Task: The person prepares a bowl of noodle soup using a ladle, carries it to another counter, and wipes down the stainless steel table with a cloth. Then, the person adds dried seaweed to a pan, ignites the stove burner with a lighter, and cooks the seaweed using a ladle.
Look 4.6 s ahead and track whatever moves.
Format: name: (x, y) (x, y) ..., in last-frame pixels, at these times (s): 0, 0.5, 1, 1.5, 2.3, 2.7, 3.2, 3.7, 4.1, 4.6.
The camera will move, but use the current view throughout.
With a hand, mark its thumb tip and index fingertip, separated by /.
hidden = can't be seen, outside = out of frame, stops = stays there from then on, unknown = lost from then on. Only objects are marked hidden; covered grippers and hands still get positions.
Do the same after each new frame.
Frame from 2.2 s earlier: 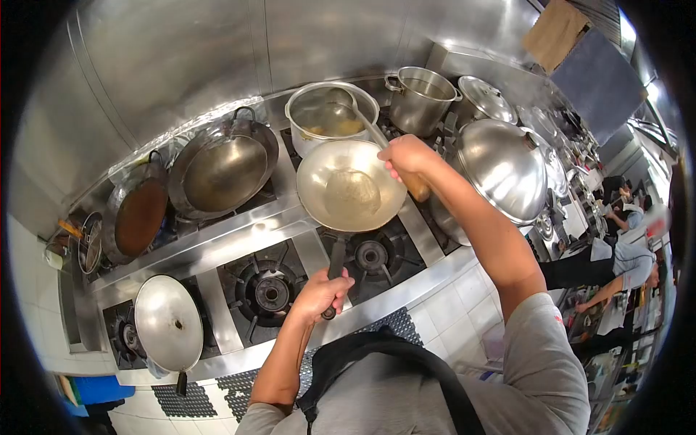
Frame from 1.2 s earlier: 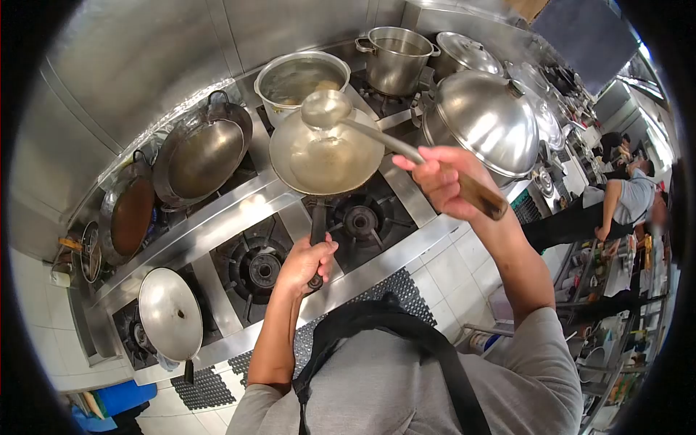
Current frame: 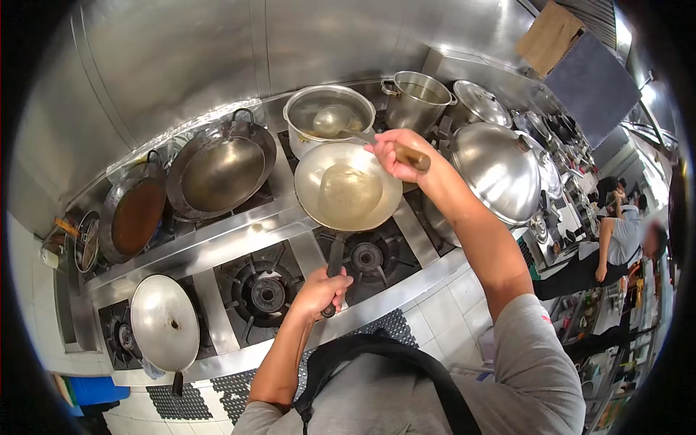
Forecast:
shallow metal pan with black handle: (348, 186) (348, 187) (349, 186) (350, 187) (347, 187) (347, 188) (346, 191) (357, 224) (365, 242) (370, 245)
long metal ladle with wooden handle: (368, 137) (388, 136) (418, 196) (423, 222) (399, 161) (375, 146) (405, 169) (400, 257) (393, 287) (409, 284)
left hand: (351, 278)/(343, 279) (352, 278)/(345, 277) (356, 278)/(349, 275) (357, 278)/(349, 274) (349, 278)/(341, 277) (347, 280)/(339, 278) (344, 280)/(339, 277) (349, 307)/(341, 305) (355, 321)/(351, 319) (359, 322)/(356, 323)
right hand: (378, 138)/(368, 146) (403, 132)/(383, 140) (455, 209)/(432, 217) (459, 238)/(438, 246) (414, 203)/(412, 203) (378, 159)/(377, 166) (435, 180)/(410, 182) (440, 286)/(420, 287) (430, 317)/(423, 312) (419, 332)/(420, 318)

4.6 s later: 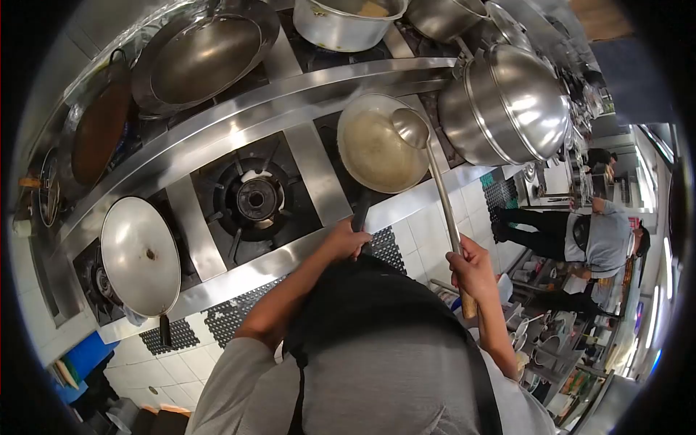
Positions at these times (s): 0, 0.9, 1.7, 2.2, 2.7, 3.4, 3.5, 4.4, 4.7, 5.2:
long metal ladle with wooden handle: (444, 198) (435, 210) (203, 268) (183, 277) (129, 333) hidden hidden hidden hidden hidden
silver pan with a dark spot: (140, 257) (140, 257) (140, 257) (135, 264) (91, 300) hidden hidden hidden hidden hidden
left hand: (371, 235)/(366, 235) (382, 242)/(374, 238) (234, 311)/(242, 318) (171, 329)/(169, 336) (120, 347)/(119, 352) (205, 317)/(203, 323) (221, 320)/(219, 325) (272, 312)/(270, 317) (276, 319)/(272, 322) (250, 353)/(244, 358)
right hand: (449, 256)/(448, 238) (443, 268)/(449, 248) (243, 311)/(230, 302) (201, 323)/(203, 304) (204, 402)/(187, 365) (288, 391)/(291, 381) (292, 390)/(291, 384) (346, 379)/(342, 379) (348, 356)/(344, 356) (407, 329)/(403, 323)

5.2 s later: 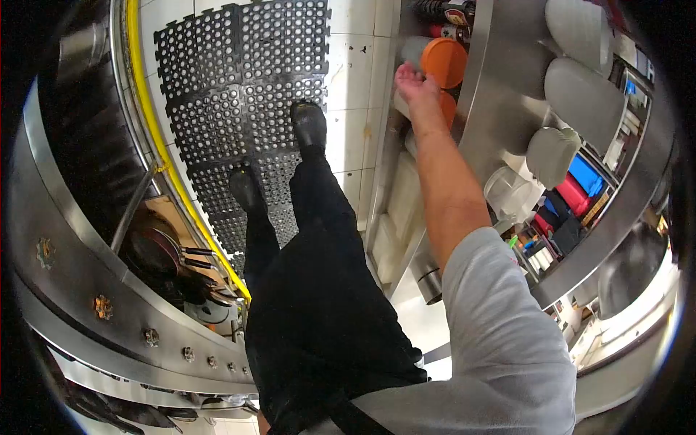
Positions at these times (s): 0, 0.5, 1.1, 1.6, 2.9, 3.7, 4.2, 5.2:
round plastic seaweed container: (424, 58) (378, 77) outside outside outside outside outside outside
round orange lid: (444, 63) (384, 84) outside hidden hidden hidden hidden hidden
left hand: (263, 397)/(269, 396) (241, 390)/(246, 385) outside outside unknown
right hand: (432, 75)/(415, 70) (386, 109)/(378, 112) unknown

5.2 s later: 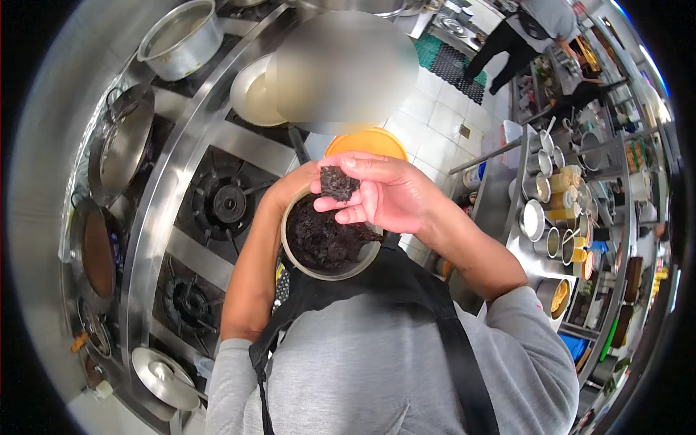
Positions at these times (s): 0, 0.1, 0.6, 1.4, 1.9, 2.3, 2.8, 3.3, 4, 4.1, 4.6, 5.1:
round plastic seaweed container: (332, 231) (328, 237) (310, 247) (299, 246) (290, 258) (295, 253) (361, 217) (405, 248) (452, 205) (441, 191) (461, 210) hidden
round orange lid: (367, 156) (360, 158) (330, 170) (311, 182) (295, 189) (301, 183) (475, 161) (419, 242) (454, 202) (444, 189) (464, 210) hidden
pieces of dark dried seaweed: (338, 183) (335, 186) (330, 214) (303, 157) (279, 89) stops
left hand: (340, 177)/(351, 180) (334, 178)/(342, 180) (312, 190)/(321, 195) (297, 194)/(306, 192) (283, 206)/(291, 202) (287, 199)/(297, 195) (381, 171)/(392, 176) (434, 158)/(436, 163) (445, 191)/(439, 189) (434, 182)/(427, 182) (460, 211)/(456, 211) (427, 224)/(422, 224)
right hand: (355, 153)/(322, 163) (341, 163)/(312, 170) (300, 229)/(297, 215) (282, 147)/(284, 150) (270, 45)/(284, 52) (305, 152)/(295, 132) (502, 157)/(496, 137) (441, 241)/(447, 229) (464, 259)/(466, 248) (448, 284)/(451, 279) (380, 361)/(372, 364) (481, 275)/(470, 280)

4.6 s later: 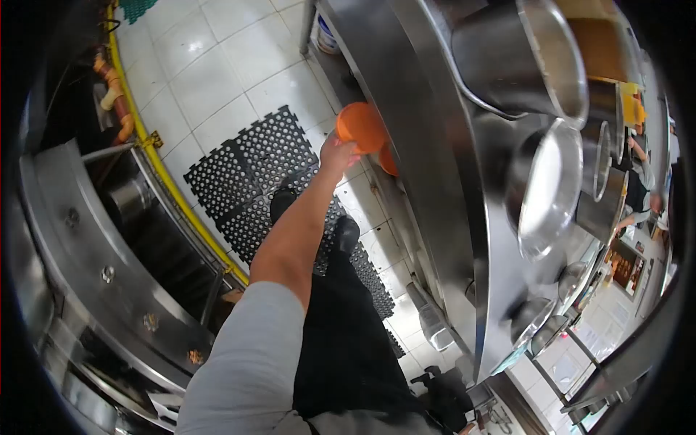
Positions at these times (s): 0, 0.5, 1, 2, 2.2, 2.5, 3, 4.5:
green long-nosed lighter: hidden hidden hidden (172, 419) (152, 390) (159, 397) outside hidden
steel bowl of diced ingredients: (530, 321) (530, 321) (530, 321) (530, 321) (530, 321) (530, 321) (530, 321) (512, 346)
left hand: (357, 142)/(352, 138) (325, 242)/(319, 247) (270, 330)/(272, 338) (195, 344)/(192, 346) (193, 360)/(190, 358) (195, 382)/(195, 379) (265, 368)/(271, 368) outside
right hand: (410, 390)/(406, 392) (441, 392)/(434, 370) unknown

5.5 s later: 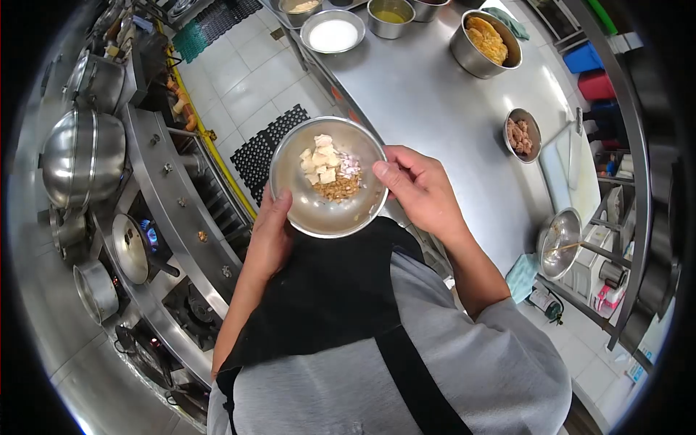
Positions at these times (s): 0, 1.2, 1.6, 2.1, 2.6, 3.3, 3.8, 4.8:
steel bowl of diced ingredients: (328, 177) (309, 174) (305, 175) (299, 180) (413, 127) (425, 134) (424, 133) hidden
left hand: (283, 189)/(290, 170) (251, 193)/(275, 174) (255, 211)/(258, 187) (276, 210)/(282, 190) (316, 231)/(325, 208) (339, 226)/(347, 211) (328, 250)/(335, 236) (342, 422)/(335, 410)
right hand: (379, 166)/(374, 161) (293, 220)/(286, 196) (290, 243)/(280, 230) (336, 161)/(333, 134) (443, 128)/(438, 124) (456, 141)/(455, 137) (453, 126)/(453, 111) (301, 396)/(287, 389)

